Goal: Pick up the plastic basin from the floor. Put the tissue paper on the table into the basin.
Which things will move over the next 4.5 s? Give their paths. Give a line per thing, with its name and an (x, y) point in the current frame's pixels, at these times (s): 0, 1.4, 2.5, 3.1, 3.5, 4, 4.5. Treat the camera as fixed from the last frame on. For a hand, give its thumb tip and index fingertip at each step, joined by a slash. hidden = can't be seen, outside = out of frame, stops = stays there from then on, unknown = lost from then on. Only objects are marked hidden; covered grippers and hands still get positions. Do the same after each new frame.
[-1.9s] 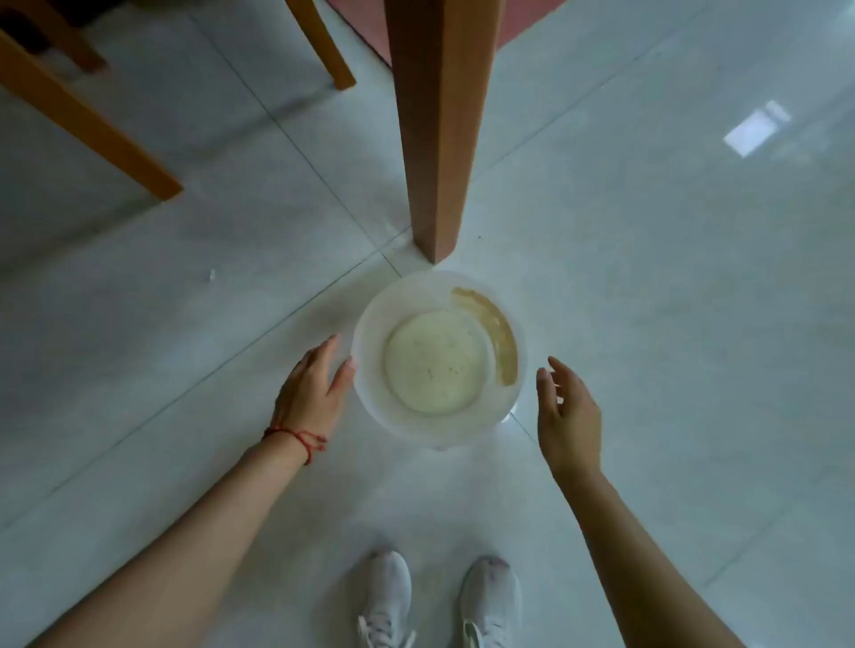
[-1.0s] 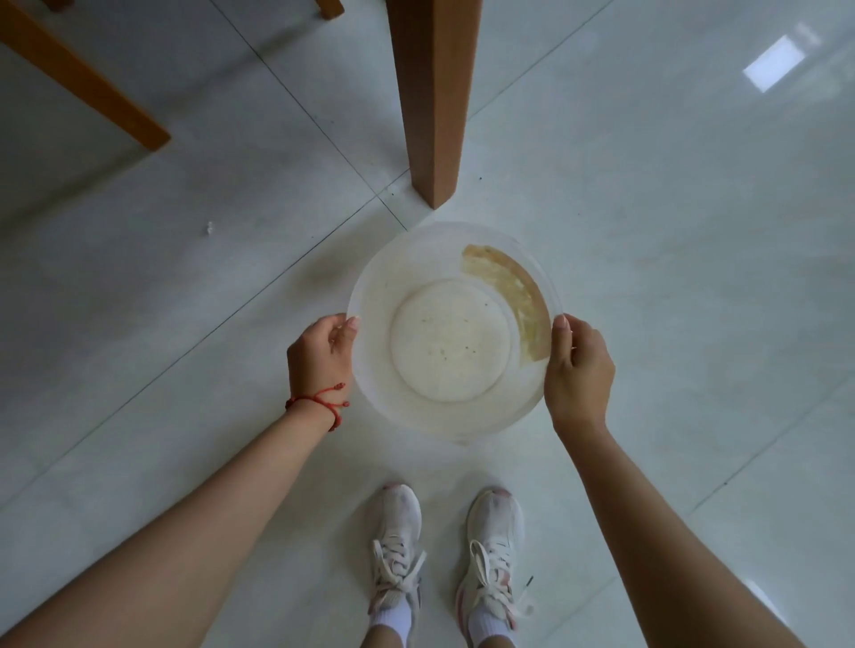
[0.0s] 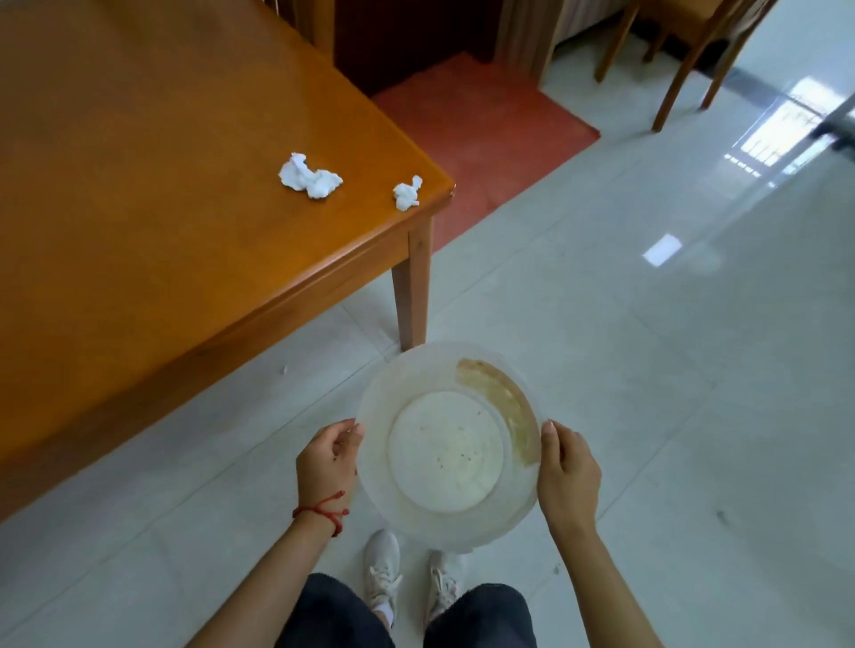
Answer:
translucent plastic basin: (449, 445) (483, 328) (445, 304) (442, 297) (440, 295) (423, 309) (417, 312)
small crumpled white tissue: (407, 194) (407, 194) (407, 194) (400, 193) (401, 237) (403, 297) (395, 302)
left hand: (359, 424)/(355, 419) (379, 348)/(394, 365) (365, 351)/(392, 363) (365, 353)/(396, 370) (369, 348)/(401, 369) (361, 380)/(387, 381) (361, 389)/(391, 385)
right hand: (550, 426)/(531, 427) (550, 250)/(544, 278) (456, 190)/(452, 186) (393, 188)/(385, 191) (403, 255)/(381, 238) (298, 154)/(288, 127) (317, 189)/(299, 179)

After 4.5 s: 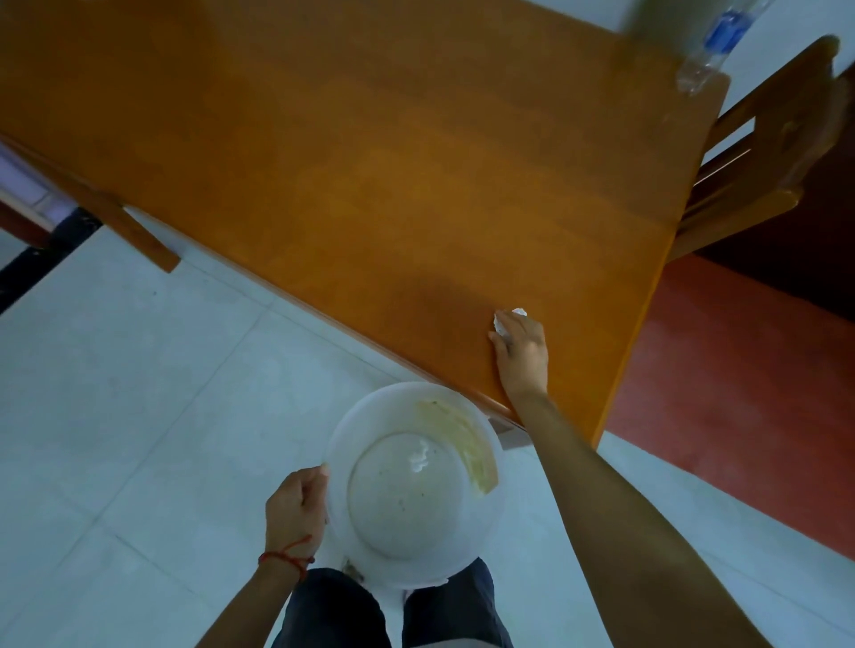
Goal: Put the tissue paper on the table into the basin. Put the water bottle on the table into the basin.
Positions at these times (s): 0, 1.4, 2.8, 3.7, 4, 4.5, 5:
translucent plastic basin: (414, 484) (420, 549) outside outside outside outside outside
crumpled white tissue: (509, 321) (413, 519) outside outside outside outside outside
left hand: (322, 465)/(330, 494) (364, 469)/(341, 504) outside outside outside outside outside
right hand: (498, 333)/(500, 313) (516, 579)/(538, 559) outside outside outside outside outside

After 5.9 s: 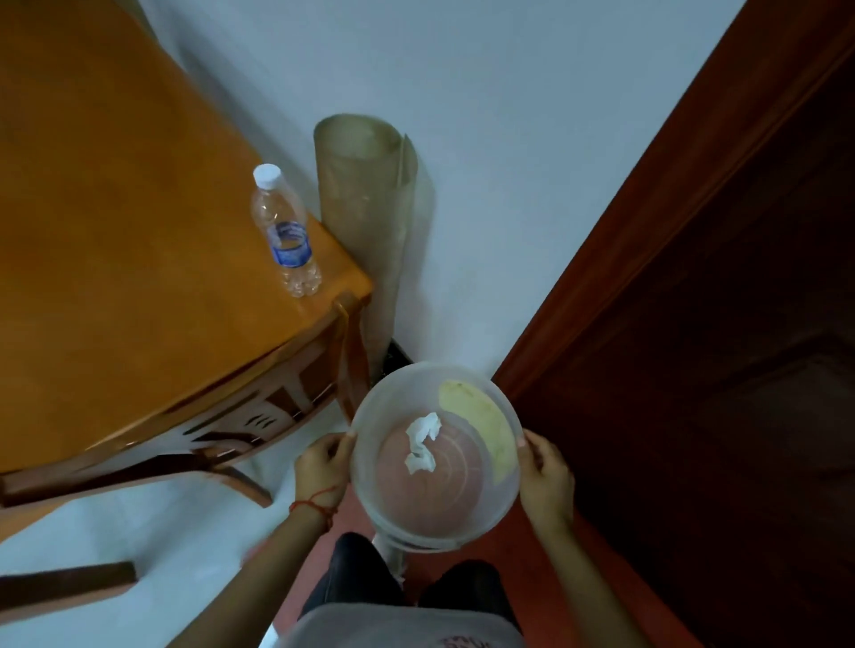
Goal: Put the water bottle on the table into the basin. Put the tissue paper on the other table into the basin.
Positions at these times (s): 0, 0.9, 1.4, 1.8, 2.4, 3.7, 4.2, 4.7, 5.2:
translucent plastic basin: (436, 456) (447, 400) (431, 396) (418, 394) (412, 388) (426, 418) (418, 463) (301, 645) outside
crumpled white tissue: (421, 442) (431, 403) (411, 402) (397, 400) (391, 394) (402, 425) (393, 477) outside outside
clear water bottle with blue label: (287, 236) (287, 236) (287, 236) (287, 236) (289, 232) (409, 406) (393, 450) (296, 585) outside
left hand: (353, 427)/(362, 445) (373, 430)/(394, 449) (353, 436)/(375, 445) (340, 440)/(360, 448) (334, 433)/(356, 440) (352, 469)/(378, 478) (349, 538)/(379, 554) outside outside
right hand: (521, 441)/(519, 429) (487, 344)/(480, 345) (459, 311)/(452, 303) (312, 198)/(321, 163) (274, 214)/(277, 177) (433, 348)/(424, 331) (437, 384)/(423, 383) (313, 519)/(301, 515) outside

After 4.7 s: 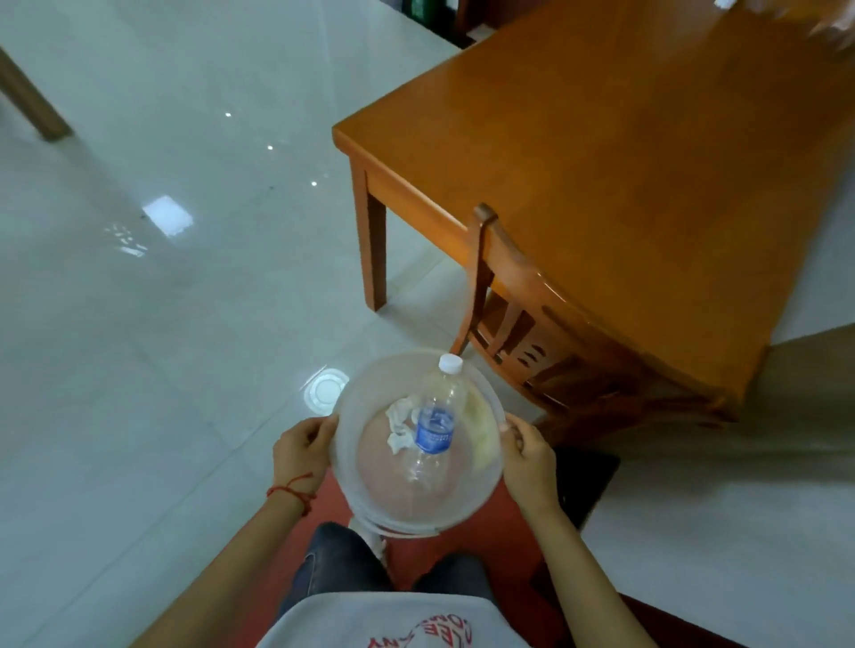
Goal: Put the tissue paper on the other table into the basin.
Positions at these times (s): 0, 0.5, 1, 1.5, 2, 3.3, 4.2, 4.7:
translucent plastic basin: (418, 442) (275, 381) (194, 290) (110, 214) (78, 127) (192, 19) outside outside
crumpled white tissue: (401, 424) (279, 341) (171, 268) (75, 203) (50, 113) (195, 4) outside outside
clear water bottle with blue label: (436, 425) (273, 370) (167, 304) (116, 225) (88, 141) (205, 37) (350, 2) outside
left hand: (334, 413)/(343, 436) (178, 394)/(193, 404) (104, 325)/(127, 334) (12, 231)/(36, 241) outside/(13, 145) outside/(163, 5) outside outside
right hand: (502, 426)/(497, 415) (347, 332)/(345, 325) (246, 230)/(244, 230) (170, 168)/(170, 172) (135, 93)/(134, 98) (237, 27)/(244, 30) outside outside

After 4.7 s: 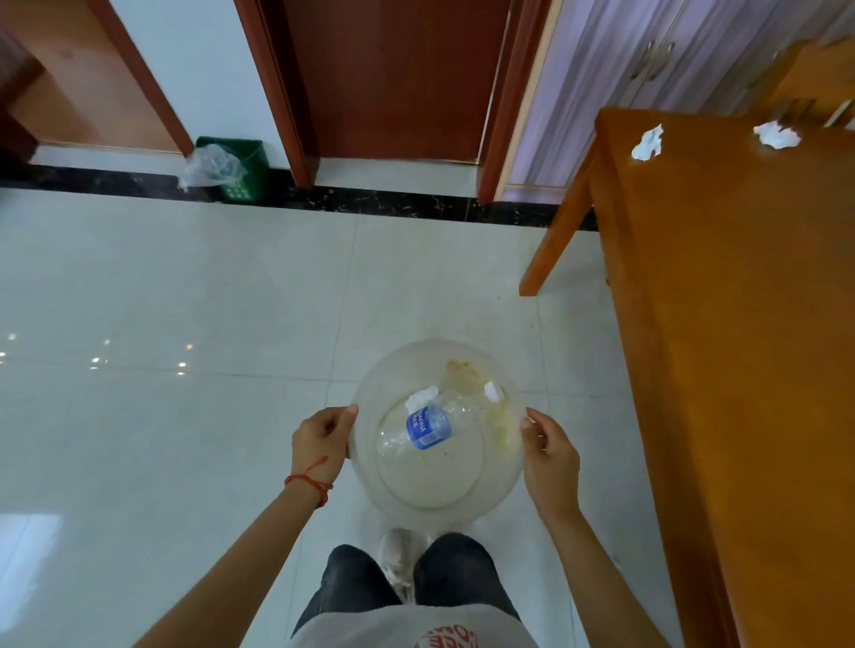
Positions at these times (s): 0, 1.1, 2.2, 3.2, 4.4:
translucent plastic basin: (437, 434) (476, 138) (543, 54) (576, 55) (578, 75)
crumpled white tissue: (421, 398) (467, 120) (545, 40) (589, 46) (591, 66)
clear water bottle with blue label: (432, 425) (473, 133) (543, 50) (579, 53) (581, 72)
crumpled white tissue: (648, 143) (648, 143) (648, 143) (648, 143) (638, 98)
left hand: (352, 404)/(362, 418) (426, 117)/(431, 130) (514, 26)/(510, 40) (576, 28)/(564, 32) (579, 36)/(565, 55)
right hand: (527, 421)/(524, 409) (530, 123)/(528, 142) (592, 60)/(592, 68) (604, 79)/(604, 86) (639, 91)/(645, 96)

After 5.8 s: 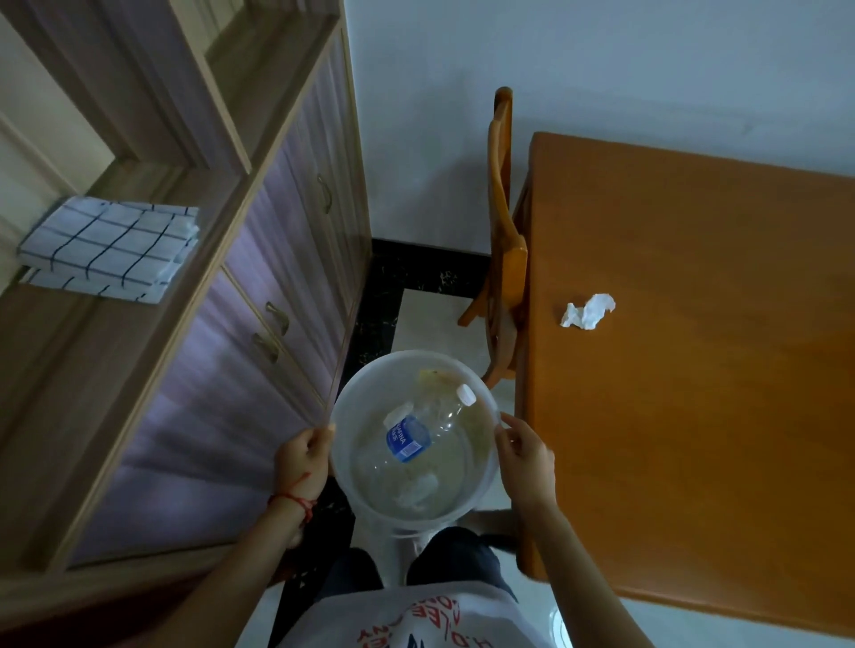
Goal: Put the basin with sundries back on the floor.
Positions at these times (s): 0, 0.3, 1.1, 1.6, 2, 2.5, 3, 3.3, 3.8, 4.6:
translucent plastic basin: (415, 442) (432, 389) (447, 346) (450, 346) (453, 343) (451, 347) (449, 350) (436, 357) (411, 392) (395, 561)
crumpled white tissue: (398, 414) (416, 361) (448, 318) (455, 318) (456, 314) (452, 317) (441, 324) (435, 328) (416, 360) (408, 519)
clear water bottle with blue label: (412, 436) (426, 383) (446, 339) (452, 338) (452, 334) (449, 338) (444, 343) (435, 350) (411, 384) (397, 551)
crumpled white tissue: (417, 490) (427, 427) (424, 366) (433, 363) (435, 358) (433, 362) (431, 369) (423, 382) (398, 421) (374, 611)
crumpled white tissue: (588, 313) (588, 313) (588, 313) (588, 313) (589, 308) (558, 311) (455, 333) (405, 328) (394, 357) (384, 508)
left hand: (335, 420)/(334, 449) (358, 364)/(357, 386) (405, 298)/(397, 311) (408, 295)/(400, 310) (407, 291)/(397, 306) (406, 292)/(394, 312) (398, 303)/(393, 319) (380, 315)/(375, 334) (353, 347)/(345, 368) (339, 489)/(327, 514)
right hand: (498, 422)/(495, 412) (510, 385)/(508, 377) (513, 379)/(515, 373) (565, 332)/(586, 329) (567, 310)/(591, 296) (548, 314)/(552, 307) (463, 338)/(484, 318) (493, 360)/(511, 344) (481, 415)/(491, 405) (470, 610)/(482, 592)

